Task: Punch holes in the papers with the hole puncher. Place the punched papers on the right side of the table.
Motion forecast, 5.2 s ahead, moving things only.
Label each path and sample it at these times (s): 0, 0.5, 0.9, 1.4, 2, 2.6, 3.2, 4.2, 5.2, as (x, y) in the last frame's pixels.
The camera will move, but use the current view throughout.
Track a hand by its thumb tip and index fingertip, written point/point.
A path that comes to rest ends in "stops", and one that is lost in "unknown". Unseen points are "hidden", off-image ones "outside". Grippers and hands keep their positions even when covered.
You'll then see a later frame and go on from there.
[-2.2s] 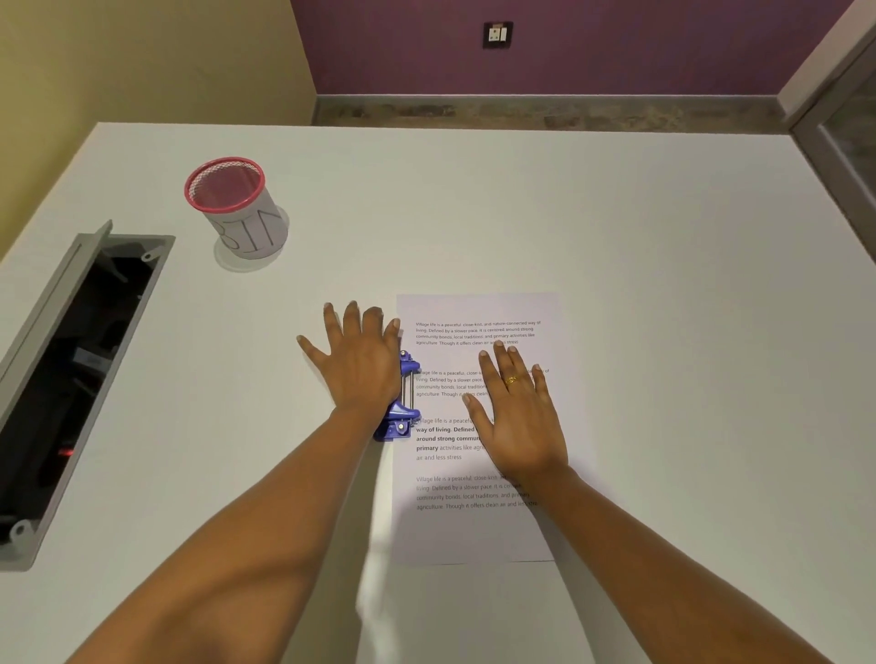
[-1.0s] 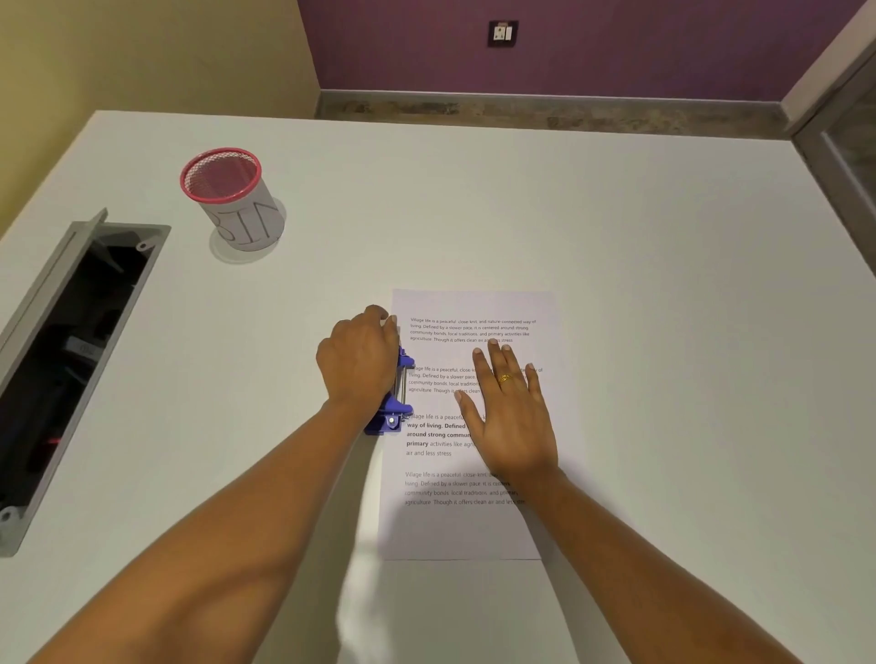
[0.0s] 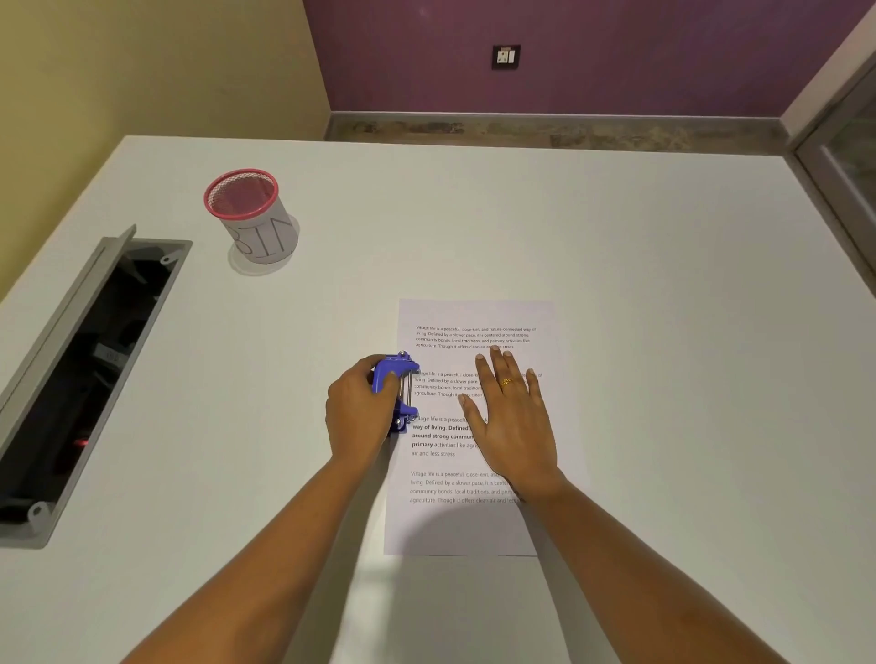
blue hole puncher: (397, 392) (345, 387) (276, 386) (247, 388) stops
printed white papers: (474, 419) (474, 419) (474, 419) (474, 419) (476, 417) (474, 412) (499, 340) (521, 376) (754, 253)
left hand: (385, 376)/(399, 362) (330, 364)/(332, 349) (257, 364)/(258, 351) (308, 365)/(296, 343) (414, 376)/(381, 365) (410, 394)/(420, 387) (391, 356)/(404, 349) (414, 430)/(407, 410) (700, 288)/(690, 279)
right hand: (466, 394)/(482, 355) (462, 393)/(478, 352) (467, 395)/(482, 354) (467, 395)/(482, 354) (465, 394)/(482, 353) (486, 388)/(505, 349) (600, 382)/(606, 372) (608, 479)/(607, 481) outside/(854, 289)

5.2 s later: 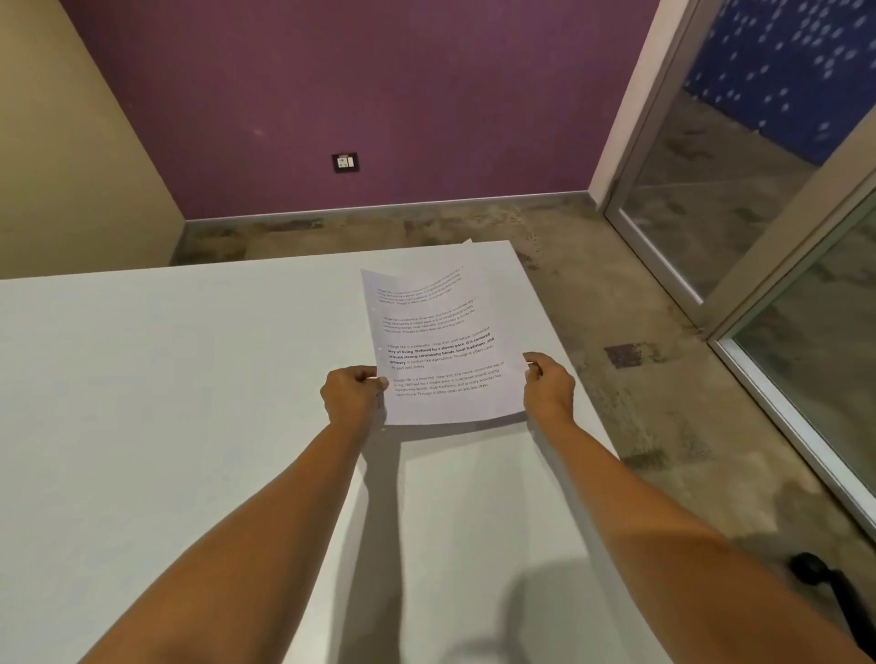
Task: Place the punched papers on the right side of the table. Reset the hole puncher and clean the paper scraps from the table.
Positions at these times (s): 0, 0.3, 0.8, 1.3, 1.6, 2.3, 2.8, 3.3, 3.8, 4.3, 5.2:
printed white papers: (441, 340) (475, 318) (473, 310) (472, 301) stops
left hand: (384, 383)/(381, 374) (424, 349)/(422, 342) (424, 335)/(425, 339) (411, 370)/(398, 355) (376, 464)/(368, 469) (45, 653)/(57, 624) outside outside outside outside outside
right hand: (539, 372)/(528, 358) (561, 351)/(551, 336) (555, 338)/(554, 323) (527, 374)/(531, 352) (472, 453)/(486, 419) (193, 617)/(235, 548) (95, 609)/(145, 545) (95, 587)/(135, 526) stops

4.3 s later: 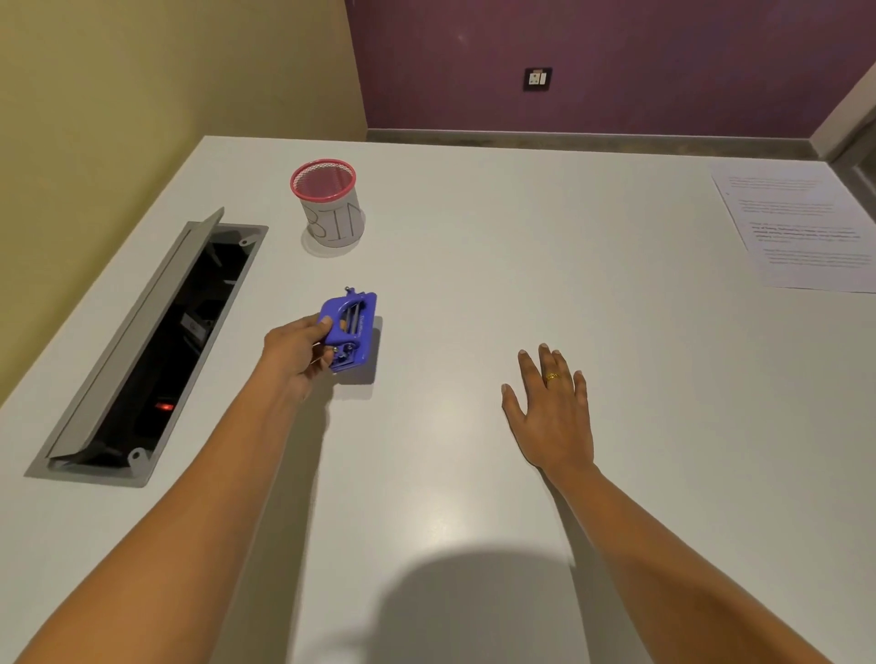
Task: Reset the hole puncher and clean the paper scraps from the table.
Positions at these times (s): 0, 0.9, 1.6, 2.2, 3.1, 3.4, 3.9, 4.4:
blue hole puncher: (348, 330) (314, 350) (272, 350) stops
left hand: (329, 323)/(330, 320) (294, 343)/(296, 339) (258, 338)/(254, 329) (328, 378)/(326, 348) (329, 384)/(330, 356) (328, 384)/(328, 358) (354, 338)/(346, 318) (351, 335)/(345, 318)
right hand: (510, 386)/(527, 351) (509, 387)/(526, 352) (386, 367)/(382, 346) (355, 362)/(346, 338) (359, 373)/(349, 386) (375, 372)/(366, 379) (420, 299)/(415, 303) (332, 166)/(327, 171)

